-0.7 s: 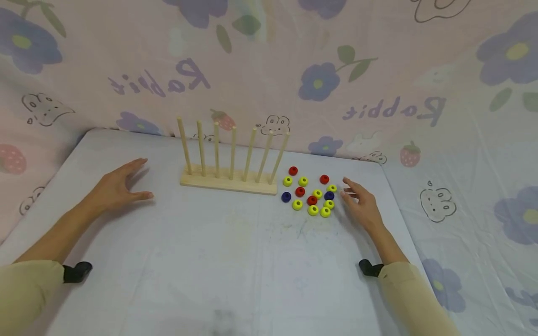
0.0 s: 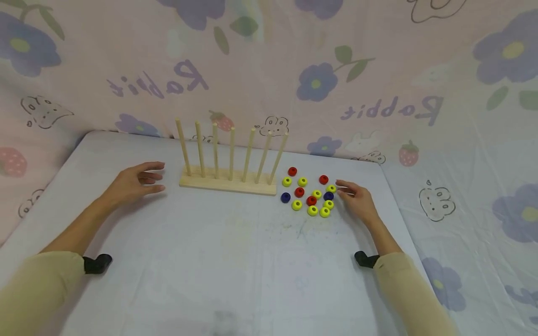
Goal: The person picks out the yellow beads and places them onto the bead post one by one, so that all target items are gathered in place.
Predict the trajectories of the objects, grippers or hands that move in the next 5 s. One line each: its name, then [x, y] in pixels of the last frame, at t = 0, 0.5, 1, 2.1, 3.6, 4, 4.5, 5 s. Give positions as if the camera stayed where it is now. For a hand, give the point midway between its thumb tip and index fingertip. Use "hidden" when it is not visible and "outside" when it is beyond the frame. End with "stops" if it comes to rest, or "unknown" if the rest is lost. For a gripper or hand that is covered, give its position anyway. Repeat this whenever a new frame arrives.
yellow bead: [331, 189] [331, 189] [331, 189] [336, 185] [327, 158] [314, 147] [303, 137] [289, 123]
left hand: [164, 177] [173, 176] [181, 172] [186, 174] stops
right hand: [341, 186] [338, 187] [336, 187] [341, 184] [331, 158] [317, 147] [306, 136] [292, 124]

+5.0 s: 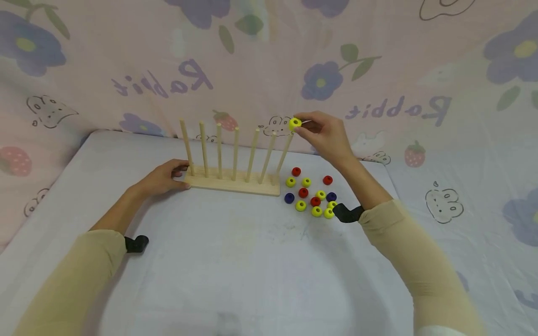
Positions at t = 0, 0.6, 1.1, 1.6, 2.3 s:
yellow bead: [294, 123] [271, 117] [246, 117] [226, 114] [202, 110]
right hand: [297, 124] [272, 118] [247, 116] [226, 114] [201, 110]

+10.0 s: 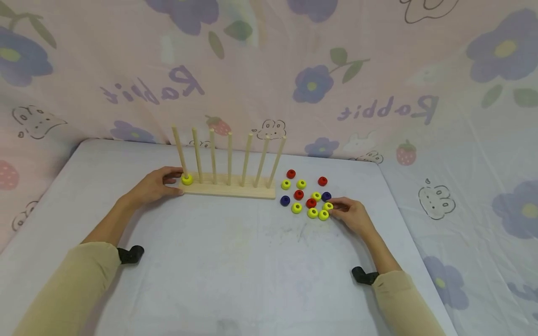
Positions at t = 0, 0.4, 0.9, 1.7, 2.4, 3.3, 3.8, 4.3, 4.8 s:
yellow bead: [328, 206] [331, 203] [332, 194] [324, 176] [314, 158] [295, 134] [275, 124] [252, 121] [228, 118]
right hand: [331, 207] [335, 204] [337, 195] [327, 177] [318, 158] [298, 134] [277, 124] [254, 122] [229, 119]

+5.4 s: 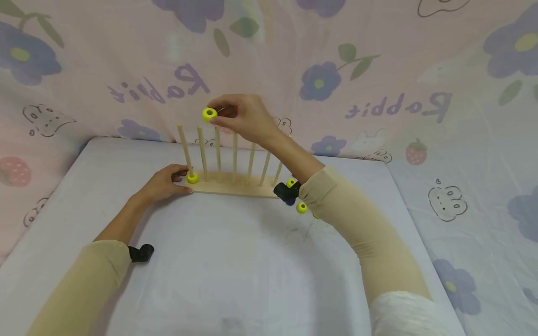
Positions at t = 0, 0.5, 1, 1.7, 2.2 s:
yellow bead: [209, 114] [189, 114] [179, 119] [178, 124] [191, 172]
right hand: [209, 114] [190, 115] [180, 121] stops

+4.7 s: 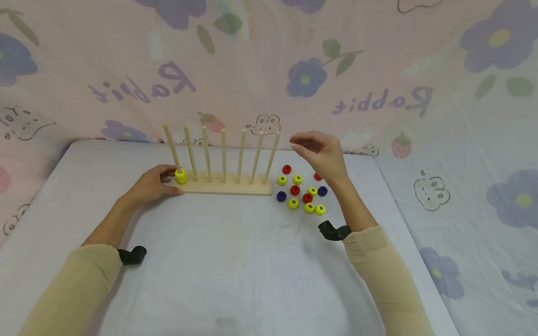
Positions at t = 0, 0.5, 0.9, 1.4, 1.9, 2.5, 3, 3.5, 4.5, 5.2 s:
yellow bead: [320, 209] [320, 209] [320, 209] [320, 209] [320, 209] [320, 210] [322, 206] [321, 192] [307, 162] [295, 136]
right hand: [295, 143] [317, 167] [324, 185] [327, 200] [325, 209] [321, 210] [324, 207] [323, 194] [307, 163] [296, 137]

